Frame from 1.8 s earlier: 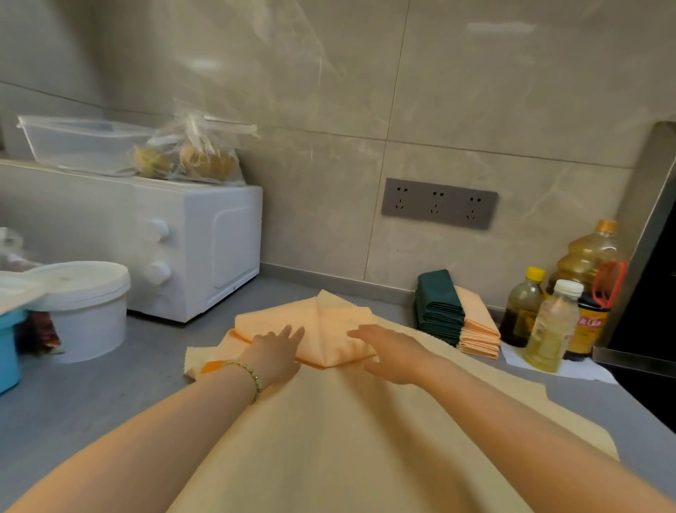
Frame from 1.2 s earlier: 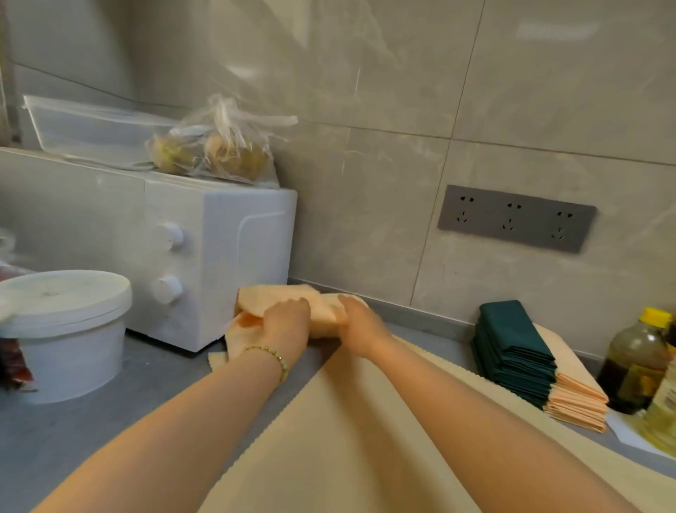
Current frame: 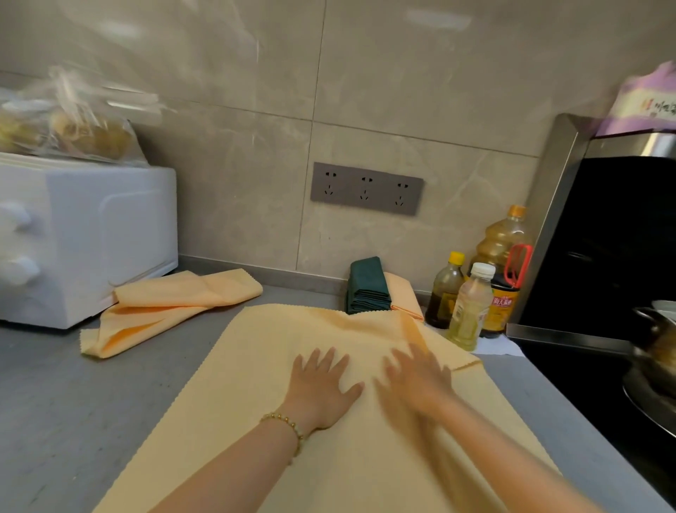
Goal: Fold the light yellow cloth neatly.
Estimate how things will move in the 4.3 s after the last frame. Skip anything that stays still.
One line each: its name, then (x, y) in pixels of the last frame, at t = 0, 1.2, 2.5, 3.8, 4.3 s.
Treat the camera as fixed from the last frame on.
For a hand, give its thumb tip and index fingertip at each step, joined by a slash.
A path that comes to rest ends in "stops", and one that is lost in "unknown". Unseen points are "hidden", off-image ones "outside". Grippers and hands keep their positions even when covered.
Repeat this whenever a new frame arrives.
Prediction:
light yellow cloth: (343, 413) outside (370, 468) (357, 440) (352, 437)
left hand: (360, 381)/(345, 351) outside (289, 430)/(283, 410) (394, 487)/(381, 431) (402, 500)/(376, 428)
right hand: (388, 361)/(394, 344) outside (455, 455)/(463, 456) (415, 423)/(411, 403) (464, 468)/(459, 429)

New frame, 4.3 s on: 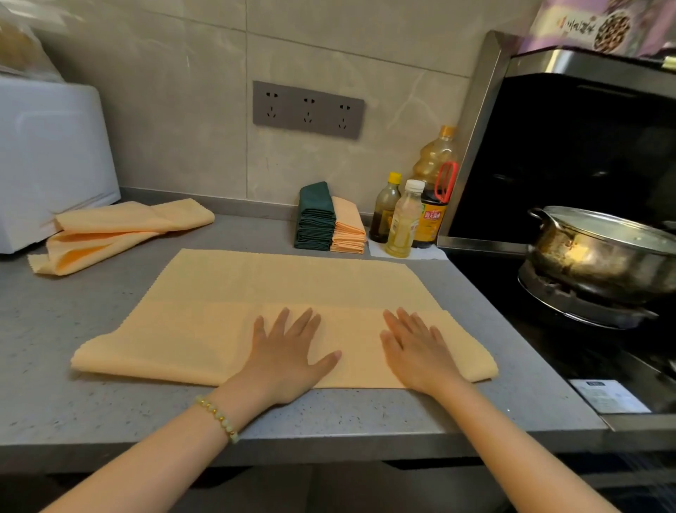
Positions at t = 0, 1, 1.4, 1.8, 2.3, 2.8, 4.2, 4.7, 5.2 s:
light yellow cloth: (296, 312) (302, 315) (299, 321) (303, 323) (309, 321) (307, 329) (305, 343) stops
left hand: (335, 350)/(318, 310) (298, 330)/(288, 301) (227, 317)/(218, 292) (269, 266)/(263, 251) (278, 259)/(266, 246) (277, 304)/(279, 305) (328, 389)/(332, 382) (310, 312)/(304, 286) (302, 323)/(303, 297)
right hand: (385, 329)/(385, 307) (317, 321)/(316, 300) (315, 321)/(314, 302) (311, 324)/(307, 302) (310, 320)/(303, 299) (345, 308)/(360, 241) (359, 387)/(349, 379) (340, 395)/(336, 392) (309, 321)/(308, 299)

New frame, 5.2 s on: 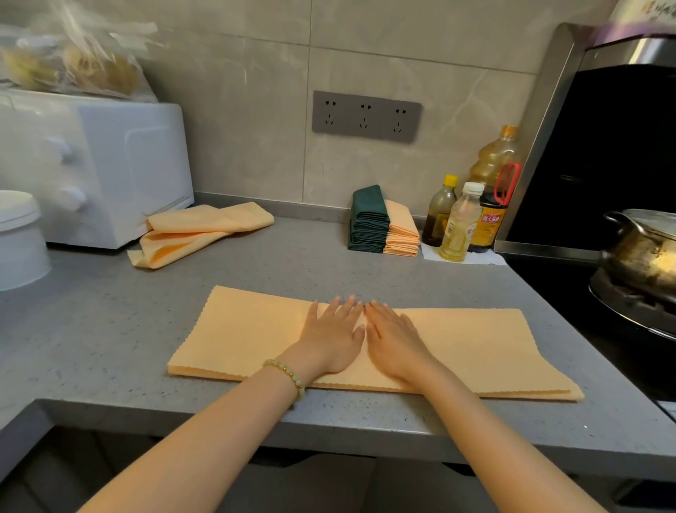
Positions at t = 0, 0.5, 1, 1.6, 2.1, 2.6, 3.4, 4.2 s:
light yellow cloth: (368, 344) (369, 348) (366, 344) (361, 346) (360, 345) (355, 330) (359, 338) (403, 330)
left hand: (361, 322)/(360, 296) (306, 316)/(305, 292) (346, 314)/(344, 284) (352, 324)/(349, 297) (353, 324)/(349, 298) (344, 312)/(337, 290) (334, 335)/(349, 313) (333, 363)/(349, 375)
right hand: (367, 320)/(365, 299) (366, 322)/(363, 301) (363, 322)/(362, 301) (427, 326)/(426, 304) (479, 327)/(489, 308) (371, 371)/(351, 348) (345, 420)/(338, 359) (431, 369)/(465, 407)

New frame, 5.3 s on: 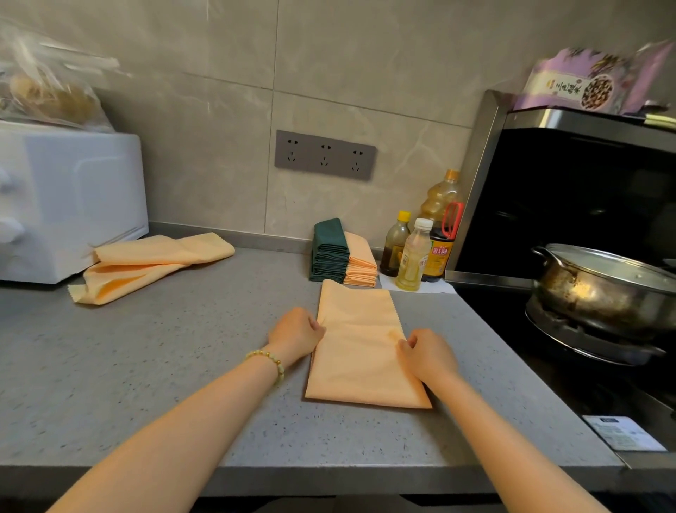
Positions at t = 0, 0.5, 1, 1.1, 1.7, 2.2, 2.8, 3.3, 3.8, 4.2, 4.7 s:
light yellow cloth: (363, 347) (365, 348) (361, 345) (360, 345) (357, 356) (360, 360) (363, 367) (363, 356) (363, 366) (361, 391) (352, 342)
left hand: (323, 326)/(319, 335) (360, 343)/(351, 325) (354, 345)/(352, 324) (354, 345)/(352, 323) (364, 366)/(347, 334) (370, 412)/(340, 342) (345, 438)/(340, 367) (312, 390)/(334, 359) (325, 394)/(335, 365) (324, 400)/(340, 389) (313, 343)/(302, 353)
right hand: (405, 337)/(408, 350) (399, 338)/(405, 351) (366, 348)/(364, 332) (367, 346)/(365, 329) (367, 360)/(367, 336) (395, 360)/(387, 335) (391, 427)/(385, 367) (409, 408)/(388, 375) (395, 396)/(382, 358) (403, 419)/(381, 394) (386, 342)/(401, 357)

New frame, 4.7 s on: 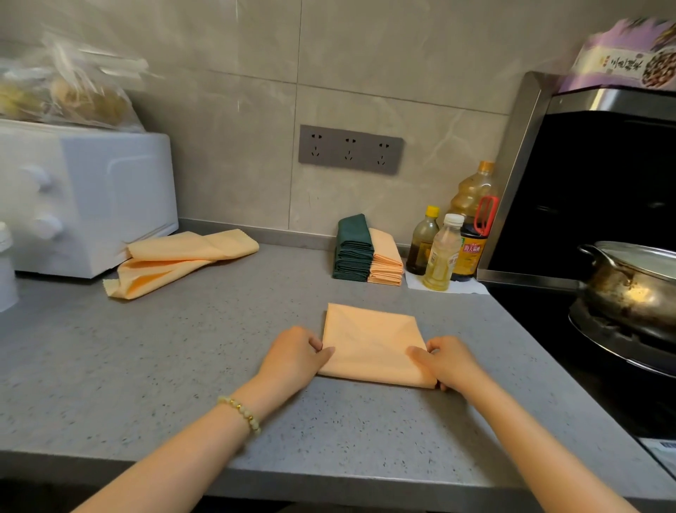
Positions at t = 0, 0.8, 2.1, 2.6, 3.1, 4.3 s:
light yellow cloth: (374, 345) (371, 358) (373, 374) (367, 367) (369, 376) (374, 362)
left hand: (333, 344)/(322, 355) (369, 312)/(370, 294) (352, 351)/(333, 323) (363, 376)/(347, 339) (334, 397)/(349, 362) (340, 334)/(332, 327)
right hand: (411, 346)/(427, 363) (375, 329)/(373, 313) (404, 354)/(407, 331) (372, 375)/(378, 354) (412, 389)/(389, 363) (420, 367)/(434, 364)

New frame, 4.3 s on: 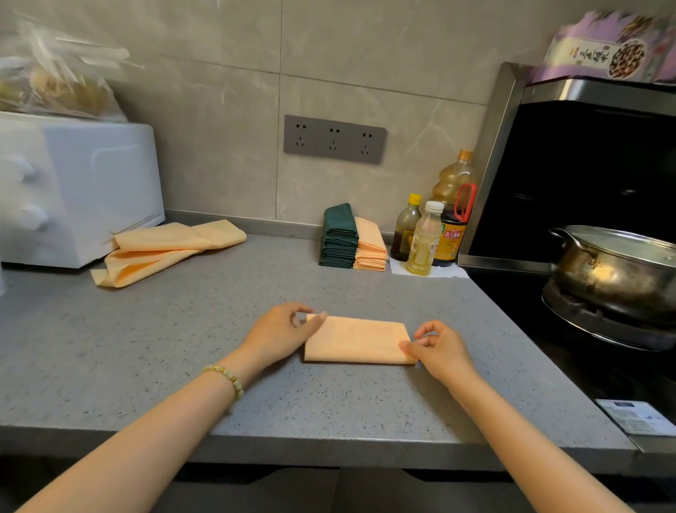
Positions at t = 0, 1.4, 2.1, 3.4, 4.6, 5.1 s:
light yellow cloth: (358, 340) (364, 346) (362, 341) (376, 197) (368, 223) (366, 225)
left hand: (325, 314)/(318, 309) (345, 334)/(341, 310) (338, 326)/(340, 303) (366, 200)/(349, 174) (363, 251)/(356, 213) (190, 249)/(197, 229)
right hand: (401, 343)/(414, 340) (352, 336)/(350, 314) (382, 342)/(384, 318) (393, 209)/(390, 189) (373, 223)/(370, 213) (269, 254)/(257, 251)

